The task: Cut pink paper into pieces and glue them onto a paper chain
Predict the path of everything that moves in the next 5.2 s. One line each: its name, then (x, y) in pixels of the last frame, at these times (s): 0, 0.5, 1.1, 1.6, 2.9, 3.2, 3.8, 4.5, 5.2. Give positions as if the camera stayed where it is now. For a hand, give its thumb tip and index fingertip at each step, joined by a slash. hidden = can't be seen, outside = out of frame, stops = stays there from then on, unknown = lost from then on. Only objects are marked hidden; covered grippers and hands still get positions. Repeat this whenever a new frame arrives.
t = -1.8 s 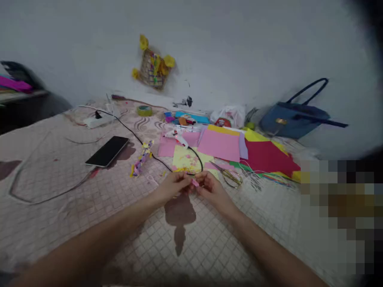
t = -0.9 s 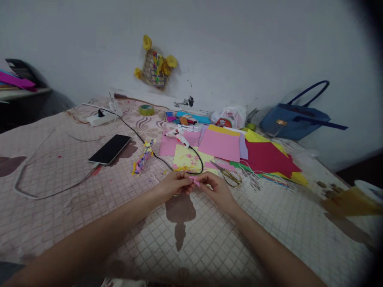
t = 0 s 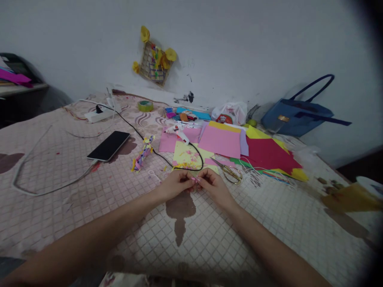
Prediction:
right hand: (198, 178)/(199, 180) (200, 175)/(199, 178) (195, 181)/(197, 187) (198, 177)/(199, 184) (197, 179)/(197, 181) stops

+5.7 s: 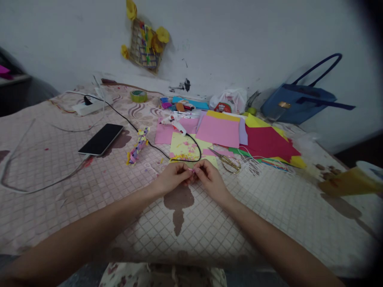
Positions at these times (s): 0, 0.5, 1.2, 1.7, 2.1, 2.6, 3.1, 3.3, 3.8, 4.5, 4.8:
right hand: (195, 168)/(196, 171) (196, 170)/(196, 172) (194, 168)/(194, 172) (194, 168)/(195, 172) (195, 167)/(195, 172) (194, 169)/(196, 173) (195, 168)/(198, 173) (196, 167)/(197, 173) (199, 167)/(198, 161) (201, 166)/(197, 164) (197, 172)/(192, 172)

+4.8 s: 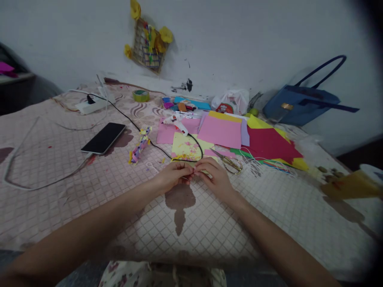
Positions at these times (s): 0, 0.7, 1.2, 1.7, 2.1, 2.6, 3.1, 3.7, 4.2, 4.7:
left hand: (197, 170)/(194, 174) (196, 169)/(193, 174) (197, 170)/(196, 176) (198, 171)/(196, 175) (198, 172)/(195, 176) (198, 174)/(196, 177) (197, 174)/(197, 177) (195, 174)/(192, 178) (199, 177)/(196, 179) (197, 173)/(192, 177)
right hand: (199, 173)/(194, 173) (199, 174)/(194, 172) (198, 171)/(197, 172) (197, 170)/(198, 171) (197, 170)/(198, 172) (197, 170)/(199, 172) (196, 169)/(199, 168) (194, 171)/(197, 175) (196, 170)/(200, 178) (196, 169)/(196, 177)

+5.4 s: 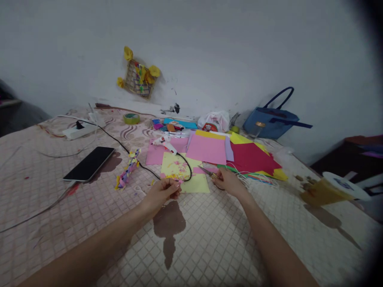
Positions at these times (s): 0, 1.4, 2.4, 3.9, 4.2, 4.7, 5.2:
small folded pink paper: (179, 184) (188, 188) (186, 188) (177, 173) stops
gold-handled scissors: (212, 174) (199, 177) (197, 179) (185, 190) stops
left hand: (182, 184)/(179, 189) (190, 188)/(187, 194) (188, 187)/(185, 194) (179, 177)/(179, 181) stops
right hand: (215, 179)/(219, 178) (189, 183)/(192, 189) (187, 186)/(190, 190) (182, 196)/(187, 204) stops

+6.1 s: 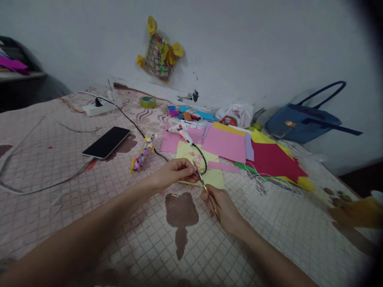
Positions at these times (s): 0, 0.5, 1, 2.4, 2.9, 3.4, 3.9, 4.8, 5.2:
gold-handled scissors: (205, 187) (208, 187) (209, 187) (210, 187) (211, 188) (213, 188) stops
right hand: (203, 193)/(206, 203) (206, 192)/(211, 205) (205, 192)/(214, 205) (206, 192)/(216, 204) (206, 194)/(218, 204) (212, 195)/(219, 206) (209, 196)/(221, 204) (209, 194)/(221, 204) (212, 196)/(221, 205)

